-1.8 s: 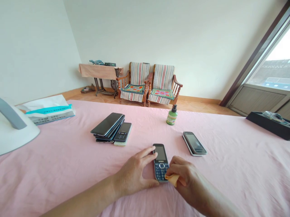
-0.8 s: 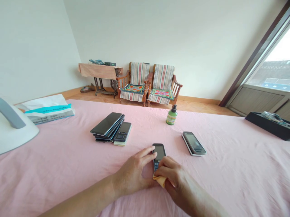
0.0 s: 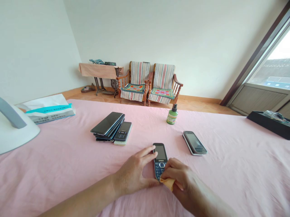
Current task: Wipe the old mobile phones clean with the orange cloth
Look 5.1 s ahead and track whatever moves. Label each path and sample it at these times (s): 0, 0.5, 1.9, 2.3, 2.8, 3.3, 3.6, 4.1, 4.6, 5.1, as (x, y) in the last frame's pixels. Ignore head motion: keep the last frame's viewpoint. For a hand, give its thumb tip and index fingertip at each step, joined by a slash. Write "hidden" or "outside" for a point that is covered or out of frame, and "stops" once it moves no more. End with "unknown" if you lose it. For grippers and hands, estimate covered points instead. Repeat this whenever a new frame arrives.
dark blue keypad phone: (160, 162) (161, 162) (161, 162) (161, 162) (159, 161) (161, 162) (160, 158) (159, 154) (156, 157) (158, 156)
orange cloth: (168, 183) (171, 180) (172, 168) (168, 167) (164, 169) (175, 160) (177, 169) (163, 168) (167, 147) (170, 145)
left hand: (159, 187)/(159, 154) (159, 186)/(160, 154) (158, 186)/(159, 154) (159, 186)/(159, 154) (159, 187)/(159, 154) (159, 187)/(161, 160) (155, 178)/(164, 164) (153, 169)/(155, 172) (150, 168)/(153, 171) (150, 167)/(153, 171)
right hand: (174, 182)/(160, 187) (176, 183)/(161, 187) (175, 170)/(170, 175) (172, 170)/(166, 175) (172, 172)/(162, 174) (171, 160)/(169, 164) (167, 156)/(166, 161) (163, 172)/(154, 170) (169, 152)/(162, 151) (171, 149)/(163, 146)

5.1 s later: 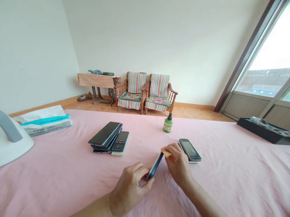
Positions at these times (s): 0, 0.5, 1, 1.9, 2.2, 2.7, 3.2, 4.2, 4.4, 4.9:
dark blue keypad phone: (155, 165) (155, 165) (152, 169) (152, 162) (151, 161) (151, 159) (152, 164) (150, 168) (159, 160) (151, 165)
orange cloth: (166, 153) (164, 157) (162, 165) (171, 163) (170, 164) (176, 161) (169, 162) (162, 171) (154, 175) (171, 170)
left hand: (148, 178)/(151, 181) (148, 177)/(150, 180) (145, 176)/(147, 180) (146, 167)/(148, 168) (145, 164)/(145, 166) (147, 165)/(145, 164) (152, 168)/(148, 169) (154, 172)/(151, 174) (152, 172)/(150, 176) (150, 161)/(149, 163)
right hand: (167, 157)/(160, 155) (165, 159)/(158, 157) (166, 169)/(157, 164) (166, 152)/(164, 155) (166, 156)/(165, 161) (172, 152)/(168, 156) (169, 163)/(160, 156) (165, 171)/(155, 162) (158, 176)/(148, 167) (162, 157)/(161, 163)

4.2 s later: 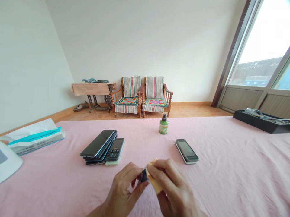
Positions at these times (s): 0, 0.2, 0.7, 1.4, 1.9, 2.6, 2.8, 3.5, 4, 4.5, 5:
dark blue keypad phone: (144, 175) (153, 165) (146, 172) (152, 178) (151, 172) (151, 175) (151, 175) (149, 178) (152, 175) (144, 173) (147, 171)
orange cloth: (154, 178) (144, 185) (166, 175) (163, 185) (166, 176) (150, 183) (165, 164) (157, 178) (166, 164) (165, 174) (148, 192)
left hand: (148, 180)/(146, 182) (146, 180)/(144, 185) (143, 168)/(144, 170) (150, 176)/(150, 160) (144, 187)/(149, 186) (144, 186)/(147, 190) (143, 186)/(149, 185) (144, 187)/(147, 190) (141, 186)/(145, 189) (140, 178)/(144, 172) (144, 183)/(147, 175)
right hand: (158, 178)/(146, 169) (150, 184)/(139, 176) (156, 162)/(155, 169) (153, 169)/(154, 170) (158, 162)/(158, 166) (157, 185)/(145, 182) (168, 171)/(158, 167) (161, 180)/(150, 178) (167, 166)/(160, 164) (158, 164)/(157, 167) (158, 188)/(146, 183)

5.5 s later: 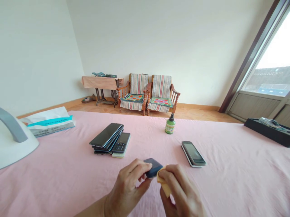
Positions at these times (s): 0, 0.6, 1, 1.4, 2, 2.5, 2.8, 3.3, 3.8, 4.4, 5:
dark blue keypad phone: (153, 167) (152, 167) (153, 167) (157, 172) (156, 177) (156, 176) (156, 177) (156, 177) (156, 178) (156, 183) (156, 183)
orange cloth: (164, 183) (165, 183) (150, 193) (168, 170) (161, 180) (160, 188) (163, 167) (163, 177) (164, 179) (164, 181) (161, 168)
left hand: (149, 175)/(153, 170) (146, 173)/(151, 169) (150, 181)/(154, 174) (143, 185)/(157, 175) (149, 199)/(158, 171) (154, 199)/(159, 174) (154, 200)/(157, 172) (153, 202)/(156, 166) (155, 208)/(155, 150) (157, 215)/(156, 158) (159, 213)/(156, 160)
right hand: (165, 183)/(156, 180) (168, 183)/(158, 178) (161, 190)/(148, 188) (168, 171)/(164, 173) (168, 186)/(157, 184) (166, 189)/(155, 189) (168, 171)/(160, 171) (168, 181)/(159, 180) (170, 186)/(160, 183) (169, 184)/(159, 184) (165, 170)/(156, 172)

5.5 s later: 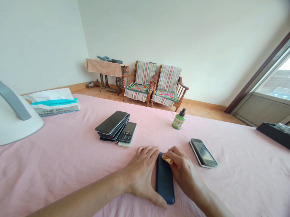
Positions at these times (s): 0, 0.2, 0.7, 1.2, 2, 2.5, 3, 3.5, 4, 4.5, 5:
orange cloth: (168, 159) (168, 159) (168, 161) (167, 159) (167, 163) (165, 161) (163, 160) (162, 159) (162, 160) (162, 160) (162, 157)
right hand: (171, 161)/(163, 164) (171, 160)/(164, 164) (170, 160)/(163, 164) (169, 159)/(161, 161) (167, 167)/(162, 167) (166, 160)/(162, 163) stops

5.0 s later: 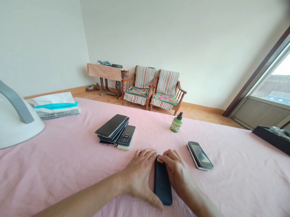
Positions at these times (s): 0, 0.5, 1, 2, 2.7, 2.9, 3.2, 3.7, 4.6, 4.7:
orange cloth: (160, 160) (162, 168) (173, 162) (170, 165) (172, 167) (169, 160) (162, 160) (166, 158) (162, 162) (165, 158)
left hand: (164, 210)/(164, 159) (163, 211)/(163, 157) (165, 212)/(161, 154) (164, 210)/(162, 155) stops
right hand: (165, 162)/(157, 164) (169, 169)/(160, 172) (173, 162)/(168, 163) (171, 163)/(165, 166) (174, 168)/(166, 168) (172, 162)/(165, 163) (166, 159)/(159, 162) (168, 160)/(161, 163) (166, 160)/(160, 163) (168, 159)/(162, 163)

